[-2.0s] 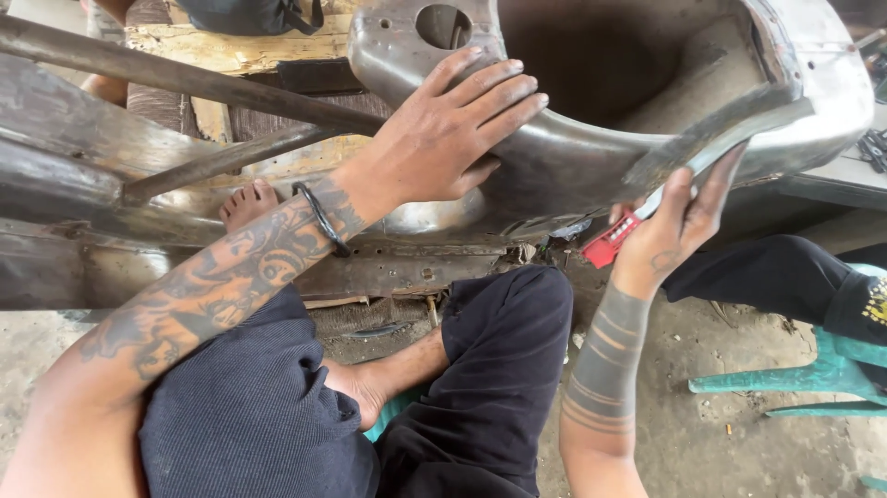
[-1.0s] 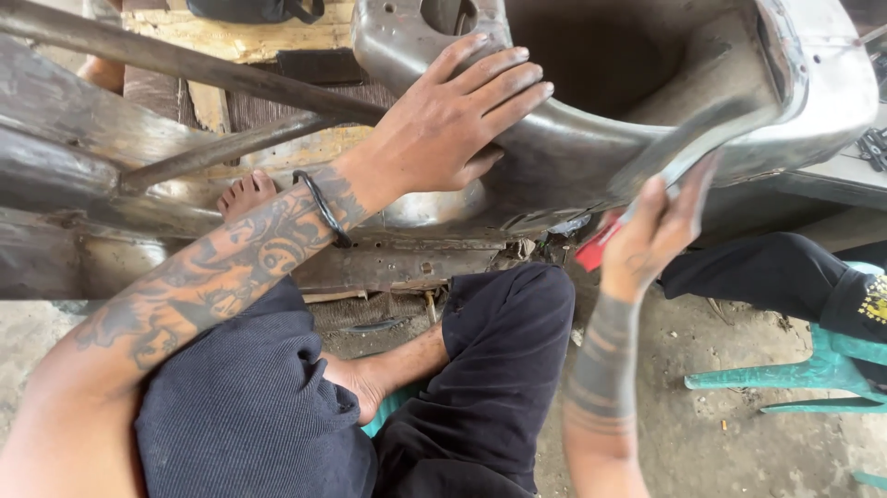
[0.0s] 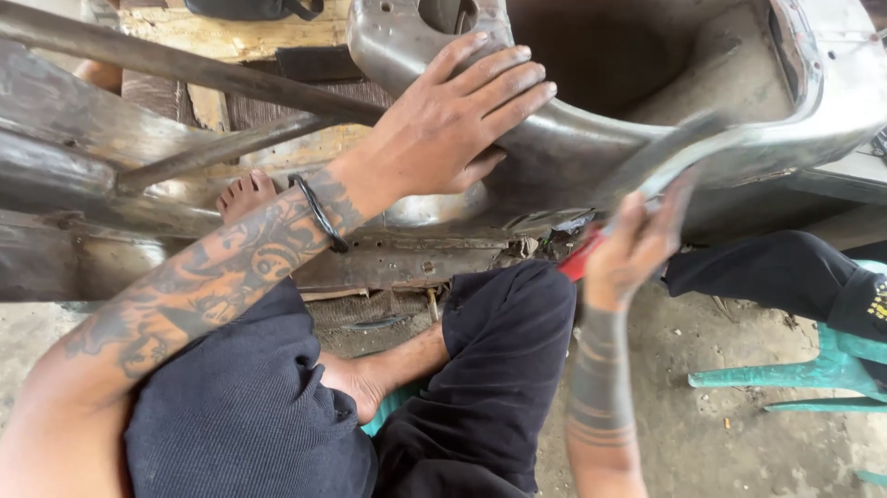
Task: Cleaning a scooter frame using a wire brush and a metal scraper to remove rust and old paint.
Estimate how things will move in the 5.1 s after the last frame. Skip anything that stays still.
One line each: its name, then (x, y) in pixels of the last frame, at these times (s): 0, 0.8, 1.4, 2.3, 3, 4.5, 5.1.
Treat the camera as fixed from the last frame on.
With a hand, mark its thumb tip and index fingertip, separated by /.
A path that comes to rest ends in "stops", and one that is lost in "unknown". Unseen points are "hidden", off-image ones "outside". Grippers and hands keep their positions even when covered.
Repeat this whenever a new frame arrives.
wire brush with red handle: (642, 187) (600, 215) (613, 197) (746, 129) (742, 129) (590, 233) (548, 270)
right hand: (641, 197)/(692, 169) (598, 218)/(643, 190) (610, 202)/(661, 179) (733, 131)/(808, 107) (730, 135)/(800, 112) (588, 240)/(630, 208) (543, 263)/(570, 229)

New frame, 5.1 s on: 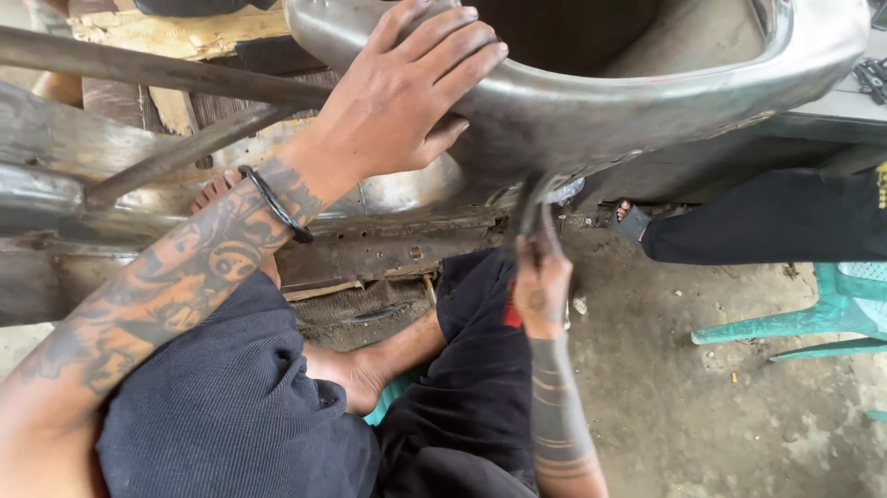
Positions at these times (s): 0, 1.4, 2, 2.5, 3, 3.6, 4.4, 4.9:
wire brush with red handle: (527, 242) (394, 299) (396, 294) (381, 274) (395, 258) (404, 247) (395, 245) (395, 245)
left hand: (464, 125)/(498, 45) (162, 103)/(105, 56) (164, 94)/(107, 49) (157, 91)/(110, 52) (168, 93)/(112, 52) (160, 96)/(108, 53) stops
right hand: (521, 235)/(545, 198) (405, 293)/(394, 291) (406, 296)/(398, 287) (392, 303)/(385, 270) (398, 293)/(405, 258) (406, 276)/(409, 254) (404, 270)/(406, 277) (403, 275)/(408, 243)

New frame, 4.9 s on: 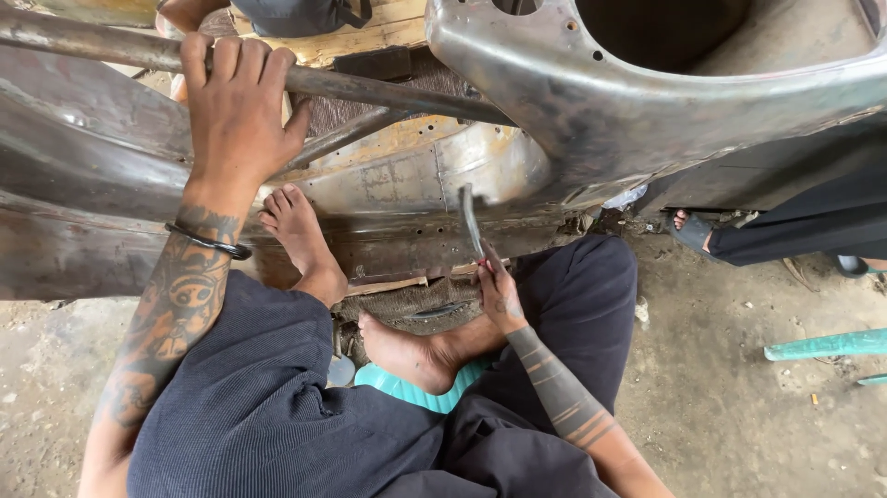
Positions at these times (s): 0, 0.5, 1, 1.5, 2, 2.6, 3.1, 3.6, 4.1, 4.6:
wire brush with red handle: (475, 238) (485, 234) (489, 232) (488, 233) (464, 252) (511, 223) (514, 219) (482, 233) (509, 219) (507, 222)
right hand: (483, 266)/(488, 236) (484, 266)/(486, 238) (486, 265)/(492, 236) (486, 266)/(490, 241) (478, 274)/(470, 251) (494, 265)/(519, 239) (494, 263)/(512, 235) (486, 267)/(495, 240) (498, 263)/(507, 238) (503, 263)/(514, 240)

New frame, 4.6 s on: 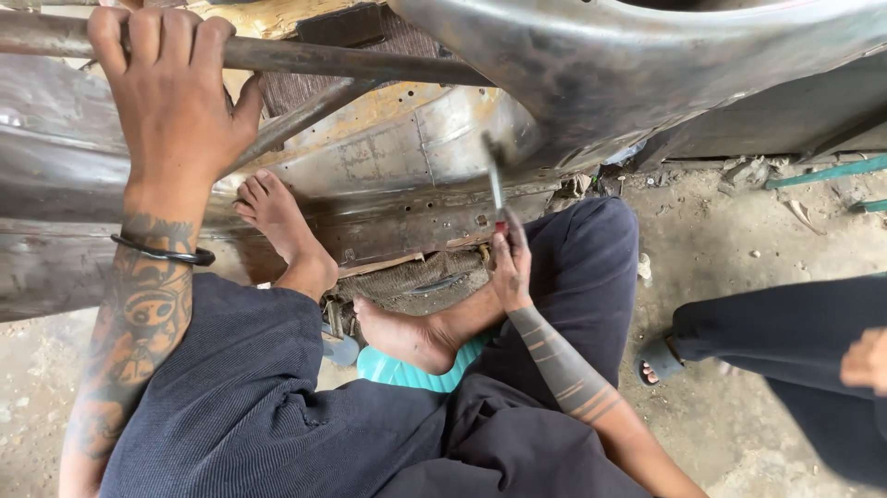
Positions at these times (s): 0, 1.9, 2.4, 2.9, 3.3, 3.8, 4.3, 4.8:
wire brush with red handle: (496, 191) (460, 210) (480, 205) (504, 192) (493, 190) (506, 187) (462, 217) (494, 199)
right hand: (495, 235)/(505, 209) (467, 245)/(472, 221) (486, 235)/(486, 221) (502, 223)/(502, 215) (496, 227)/(490, 229) (504, 221)/(501, 227) (477, 250)/(469, 249) (499, 231)/(495, 240)

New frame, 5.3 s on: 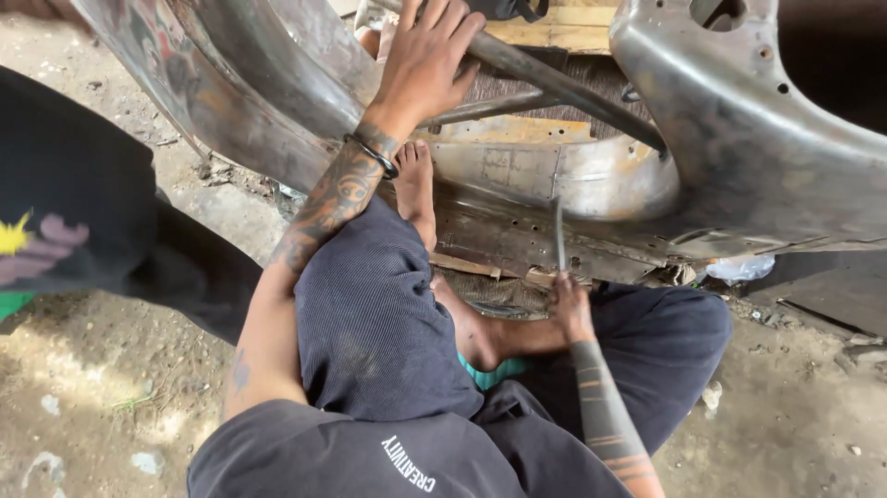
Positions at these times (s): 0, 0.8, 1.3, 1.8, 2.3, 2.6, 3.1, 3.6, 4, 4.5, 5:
wire brush with red handle: (561, 249) (531, 259) (557, 245) (610, 238) (582, 255) (586, 239) (572, 256) (595, 251) (586, 252) (588, 248) (566, 257)
right hand: (569, 280)/(564, 275) (547, 281)/(538, 300) (560, 289)/(558, 276) (591, 273)/(585, 273) (581, 279)/(571, 284) (573, 276)/(567, 284) (574, 275)/(559, 289) (587, 281)/(575, 278) (579, 279)/(571, 282) (585, 284)/(577, 279) (574, 278)/(560, 285)

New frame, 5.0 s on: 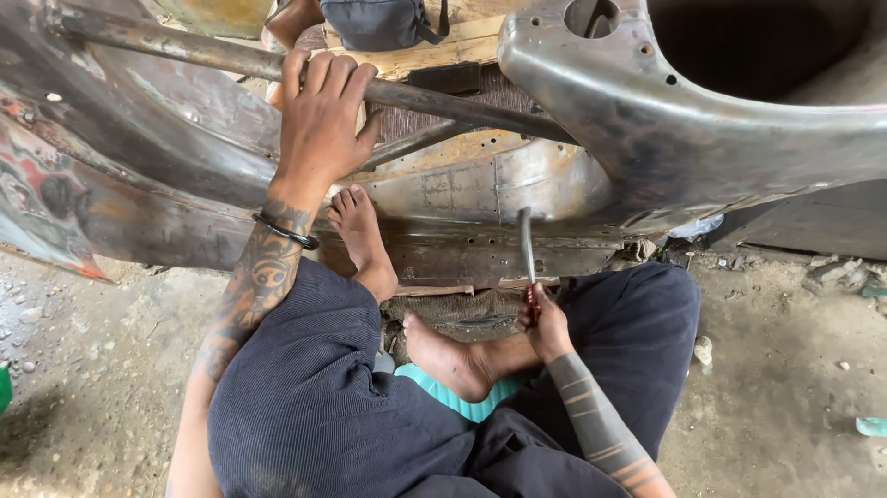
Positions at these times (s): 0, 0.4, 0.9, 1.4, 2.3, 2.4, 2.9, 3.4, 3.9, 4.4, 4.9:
wire brush with red handle: (529, 263) (515, 271) (557, 246) (510, 267) (566, 241) (561, 246) (532, 263) (549, 256) (532, 259) (547, 253) (531, 264)
right hand: (542, 281)/(531, 292) (521, 287)/(516, 297) (544, 278)/(537, 290) (517, 290)/(510, 305) (550, 275)/(548, 279) (546, 277)/(546, 283) (533, 279)/(531, 293) (541, 276)/(539, 291) (529, 283)/(539, 294) (541, 278)/(544, 286) (532, 282)/(538, 293)

